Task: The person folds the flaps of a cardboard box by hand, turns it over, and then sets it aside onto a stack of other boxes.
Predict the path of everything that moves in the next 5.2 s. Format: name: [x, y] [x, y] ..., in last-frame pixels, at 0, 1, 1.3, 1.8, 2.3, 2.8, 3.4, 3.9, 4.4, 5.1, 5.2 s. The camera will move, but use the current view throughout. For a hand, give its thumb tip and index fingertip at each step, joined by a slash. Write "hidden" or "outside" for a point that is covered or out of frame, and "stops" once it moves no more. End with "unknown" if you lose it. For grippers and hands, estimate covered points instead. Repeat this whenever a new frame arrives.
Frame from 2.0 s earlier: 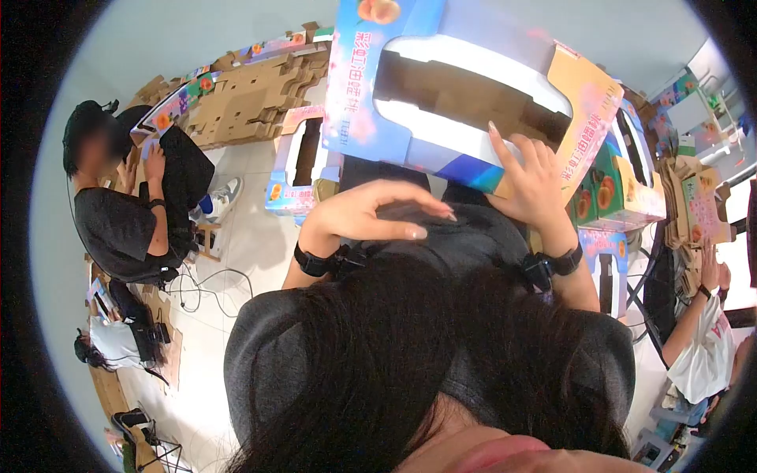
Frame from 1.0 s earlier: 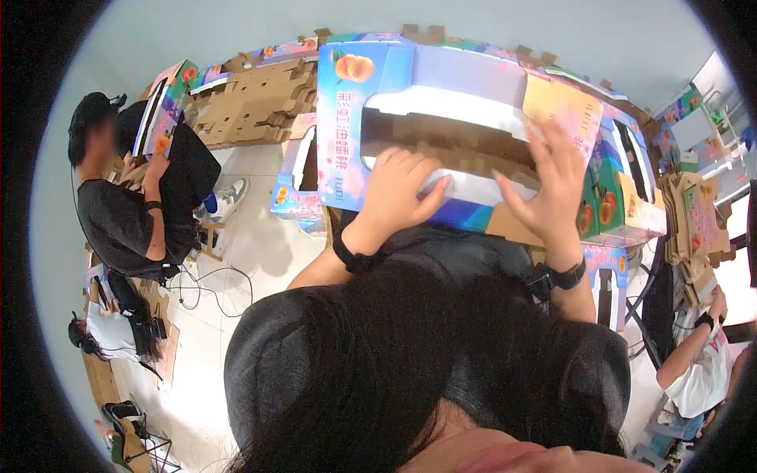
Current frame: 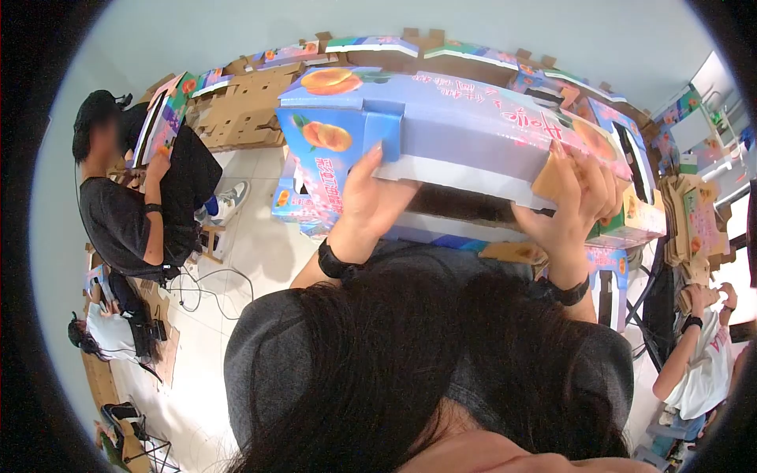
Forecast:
blue and yellow cardboard fruit box: [452, 160] [453, 159] [449, 132] [453, 137] [451, 136] [448, 136] [450, 139] [446, 144] [521, 122] [643, 337] [633, 330]
left hand: [368, 142]/[403, 117] [403, 141]/[454, 150] [447, 211]/[462, 196] [424, 169]/[428, 143] [423, 169]/[422, 143] [426, 173]/[421, 144] [423, 173]/[419, 145] [419, 175]/[417, 148] [294, 158]/[288, 128] [262, 150]/[267, 137] [266, 149]/[273, 137]
right hand: [523, 184]/[551, 152] [524, 160]/[549, 114] [484, 180]/[501, 137] [473, 217]/[491, 154] [469, 225]/[480, 149] [470, 219]/[478, 149] [453, 221]/[461, 147] [448, 216]/[449, 143] [512, 200]/[562, 126] [625, 349]/[667, 324] [617, 345]/[656, 321]

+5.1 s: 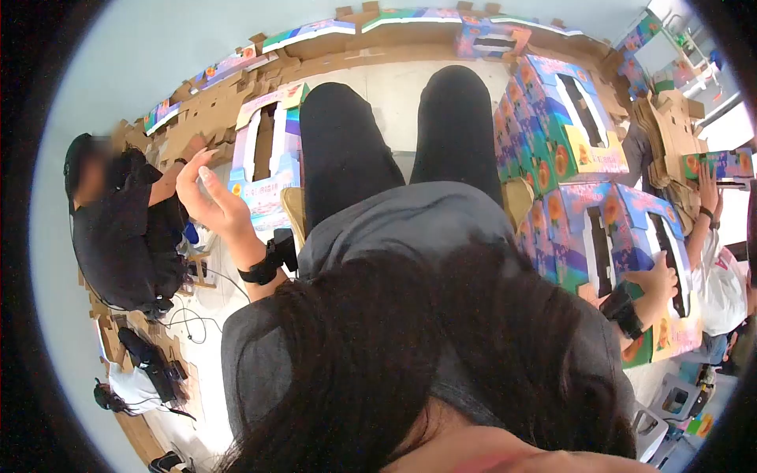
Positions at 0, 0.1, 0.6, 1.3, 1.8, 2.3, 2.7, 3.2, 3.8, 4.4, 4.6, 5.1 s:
blue and yellow cardboard fruit box: [645, 266] [633, 261] [605, 238] [606, 231] stops
blue and peach-pink cardboard fruit box: [267, 148] [267, 148] [267, 148] [267, 148] [267, 148] [267, 148] [267, 148] [267, 148] [261, 147] [221, 101] [213, 76] [381, 80]
left hand: [203, 168]/[206, 154] [206, 166]/[212, 152] [224, 156]/[231, 149] [289, 152]/[297, 173] [300, 155]/[307, 169] [299, 154]/[304, 169] [294, 155]/[300, 169] [237, 168]/[239, 163] [301, 163]/[269, 165] [234, 127]/[222, 134] [215, 105]/[216, 114] [335, 93]/[323, 106]
right hand: [628, 282]/[667, 250] [619, 278]/[655, 248] [593, 257]/[618, 247] [459, 225]/[445, 226] [454, 124]/[454, 87] [521, 67]/[533, 41] [465, 101]/[471, 73] [465, 95]/[468, 74] [480, 102]/[467, 84] [480, 102]/[465, 86] [475, 103]/[457, 83] [419, 119]/[426, 88]

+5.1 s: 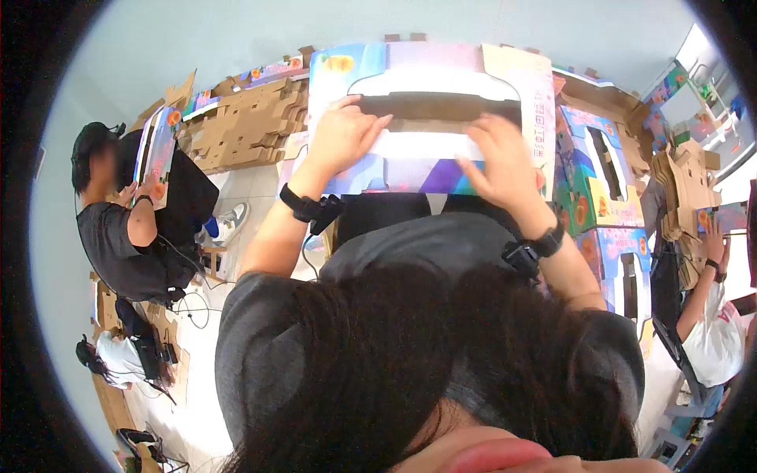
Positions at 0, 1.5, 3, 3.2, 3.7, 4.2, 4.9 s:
blue and peach-pink cardboard fruit box: [433, 118] [422, 149] [435, 146] [435, 151] [440, 154] [440, 156] [447, 147]
left hand: [384, 121]/[370, 131] [426, 221]/[425, 204] [350, 109]/[379, 95] [352, 107]/[375, 87] [358, 111]/[385, 87] unknown
right hand: [457, 157]/[467, 130] [519, 100]/[523, 84] [532, 89]/[530, 79] [529, 104]/[530, 91] [541, 121]/[544, 105] [543, 125]/[545, 109] [546, 105]/[548, 95]

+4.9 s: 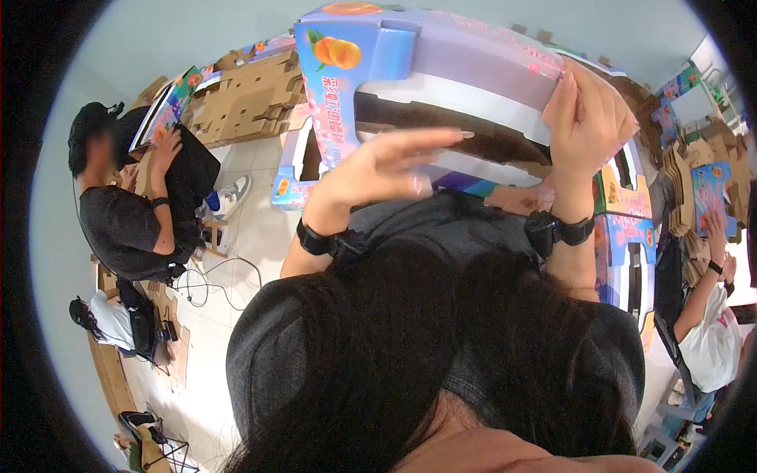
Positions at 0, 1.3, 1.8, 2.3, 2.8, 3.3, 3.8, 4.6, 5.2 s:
blue and peach-pink cardboard fruit box: [461, 112] [453, 121] [460, 100] [465, 90] [465, 95] [484, 73] [501, 71] [478, 74] [375, 66]
left hand: [428, 189]/[454, 141] [431, 159]/[417, 155] [435, 124]/[425, 122] [442, 108]/[432, 106] [329, 107]/[299, 84] [314, 132]/[286, 84] [358, 159]/[305, 83] [382, 155]/[330, 85] [341, 158]/[330, 129]
right hand: [567, 74]/[568, 65] [553, 110]/[563, 92] [506, 177]/[517, 127] [479, 179]/[487, 97] [479, 175]/[486, 113] [534, 151]/[532, 105] [592, 96]/[566, 67] [553, 116]/[576, 85] [456, 150]/[477, 83]

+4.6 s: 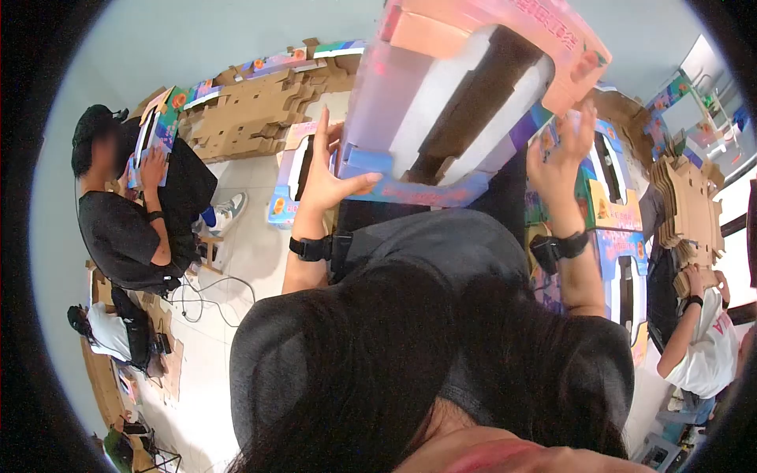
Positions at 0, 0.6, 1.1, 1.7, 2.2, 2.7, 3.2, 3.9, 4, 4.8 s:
blue and peach-pink cardboard fruit box: [467, 101] [370, 92] [329, 102] [328, 99] [350, 91] [350, 91] [368, 87] [322, 107] [311, 107] [370, 100]
left hand: [375, 179]/[326, 110] [336, 181]/[325, 152] [324, 188]/[317, 151] [325, 187]/[315, 147] [329, 180]/[323, 160] [328, 176]/[322, 156] [333, 176]/[325, 153] [323, 191]/[317, 159] [322, 194]/[314, 155] [349, 195]/[339, 157]
right hand: [540, 138]/[561, 108] [446, 174]/[467, 109] [428, 186]/[441, 114] [421, 193]/[460, 101] unknown

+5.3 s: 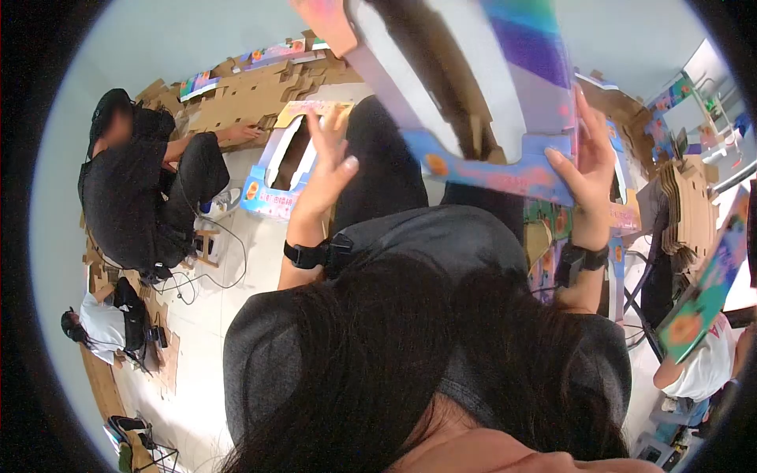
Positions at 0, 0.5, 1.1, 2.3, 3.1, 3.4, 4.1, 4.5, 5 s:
blue and peach-pink cardboard fruit box: [455, 77] [423, 115] [426, 115] [408, 126] [403, 127] [402, 128] [401, 130] [393, 126] [390, 141]
left hand: [347, 157]/[314, 108] [306, 149]/[272, 131] [333, 140]/[304, 129] [387, 182]/[377, 129] [384, 191]/[370, 136] [384, 200]/[371, 138] [376, 203]/[373, 141] [317, 188]/[243, 125] [301, 186]/[280, 144]
right hand: [547, 150]/[573, 90] [587, 163]/[576, 78] [476, 158]/[478, 144] [452, 201]/[436, 126] [439, 205]/[429, 127] [437, 204]/[428, 130] [432, 205]/[425, 134] [448, 205]/[433, 140] [436, 203]/[440, 144]

